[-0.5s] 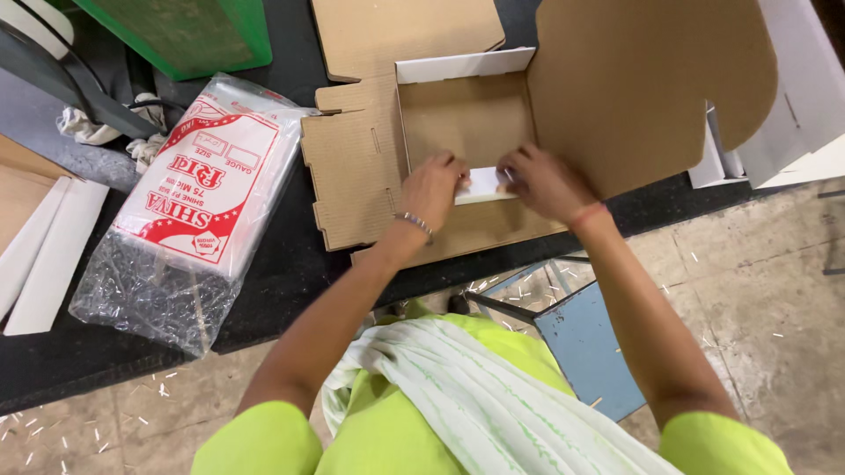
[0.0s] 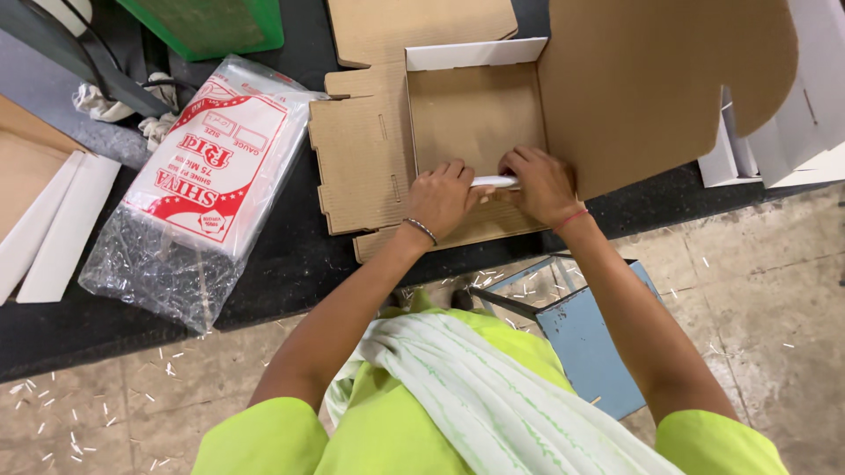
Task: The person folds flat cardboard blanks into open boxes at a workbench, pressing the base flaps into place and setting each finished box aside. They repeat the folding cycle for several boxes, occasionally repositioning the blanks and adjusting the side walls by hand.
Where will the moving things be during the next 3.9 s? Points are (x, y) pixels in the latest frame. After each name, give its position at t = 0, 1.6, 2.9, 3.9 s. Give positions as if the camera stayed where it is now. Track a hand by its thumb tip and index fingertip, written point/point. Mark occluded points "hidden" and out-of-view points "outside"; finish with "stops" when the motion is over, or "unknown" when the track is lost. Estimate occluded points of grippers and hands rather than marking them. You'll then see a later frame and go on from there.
folded brown and white cardboard box: (535, 112) hidden (34, 138) (34, 138)
brown cardboard blank with white flaps: (383, 139) (449, 145) (443, 134) (445, 137)
right hand: (493, 194)/(506, 173) (527, 141)/(534, 120) (469, 106)/(505, 63) (566, 159)/(588, 141)

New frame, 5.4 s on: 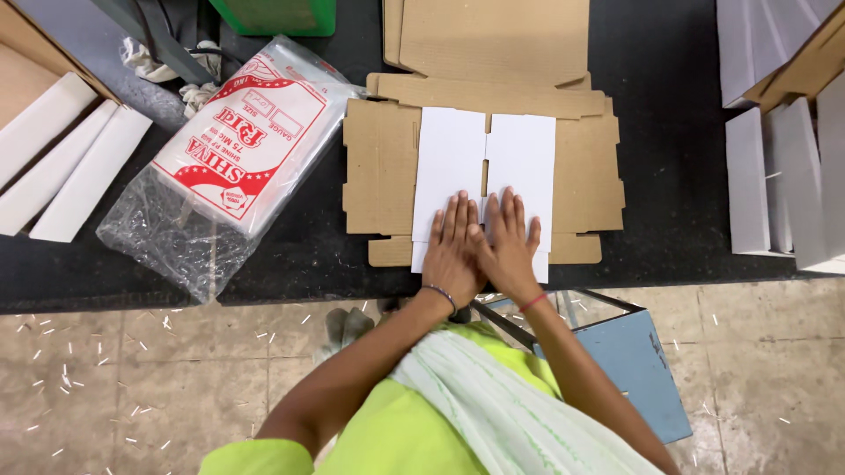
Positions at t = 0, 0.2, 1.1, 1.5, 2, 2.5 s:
left hand: (486, 250)/(469, 202) (463, 190)/(442, 166) (445, 135)/(440, 106) (459, 106)/(453, 97) (395, 59)/(424, 77) (424, 287)/(428, 250)
right hand: (475, 228)/(494, 197) (544, 184)/(531, 171) (529, 145)/(536, 115) (520, 116)/(528, 114) (606, 104)/(568, 112) (502, 305)/(507, 288)

